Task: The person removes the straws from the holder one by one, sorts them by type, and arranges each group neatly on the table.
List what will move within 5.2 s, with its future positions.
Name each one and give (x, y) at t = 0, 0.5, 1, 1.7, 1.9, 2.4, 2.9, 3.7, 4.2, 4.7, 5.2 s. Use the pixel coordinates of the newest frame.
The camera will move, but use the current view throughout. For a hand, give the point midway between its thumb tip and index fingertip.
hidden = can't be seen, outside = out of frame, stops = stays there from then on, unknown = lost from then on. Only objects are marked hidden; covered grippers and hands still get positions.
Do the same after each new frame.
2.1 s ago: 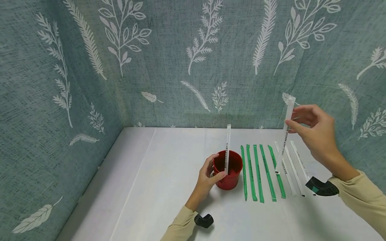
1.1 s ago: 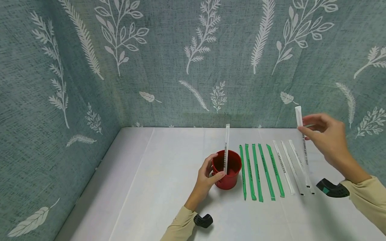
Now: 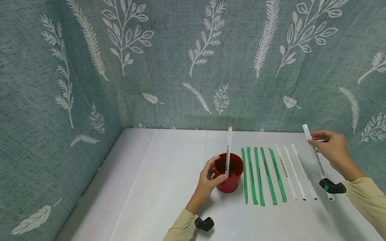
white paper-wrapped straw: (318, 162) (318, 164) (319, 167) (315, 171) stops
right hand: (303, 137) (303, 141) (303, 145) (301, 152) (301, 155) (301, 156) (299, 150) (281, 139) (271, 136) (263, 135) (247, 139)

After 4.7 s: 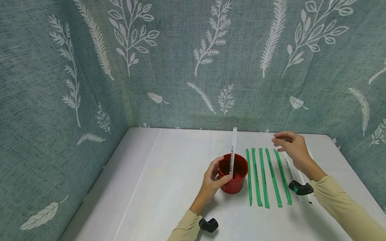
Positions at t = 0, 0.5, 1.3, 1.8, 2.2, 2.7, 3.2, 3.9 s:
white paper-wrapped straw: (233, 153) (233, 153) (233, 153) (234, 154) (238, 150) (252, 141) (274, 132) (296, 135)
right hand: (268, 136) (252, 139) (230, 142) (230, 143) (235, 137) (251, 127) (274, 118) (293, 120)

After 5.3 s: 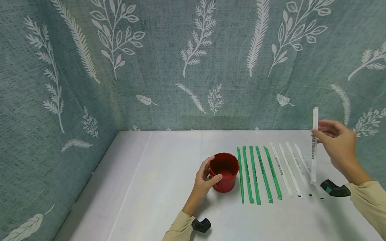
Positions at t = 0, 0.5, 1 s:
white paper-wrapped straw: (314, 146) (320, 157) (322, 164)
right hand: (307, 126) (309, 136) (308, 143)

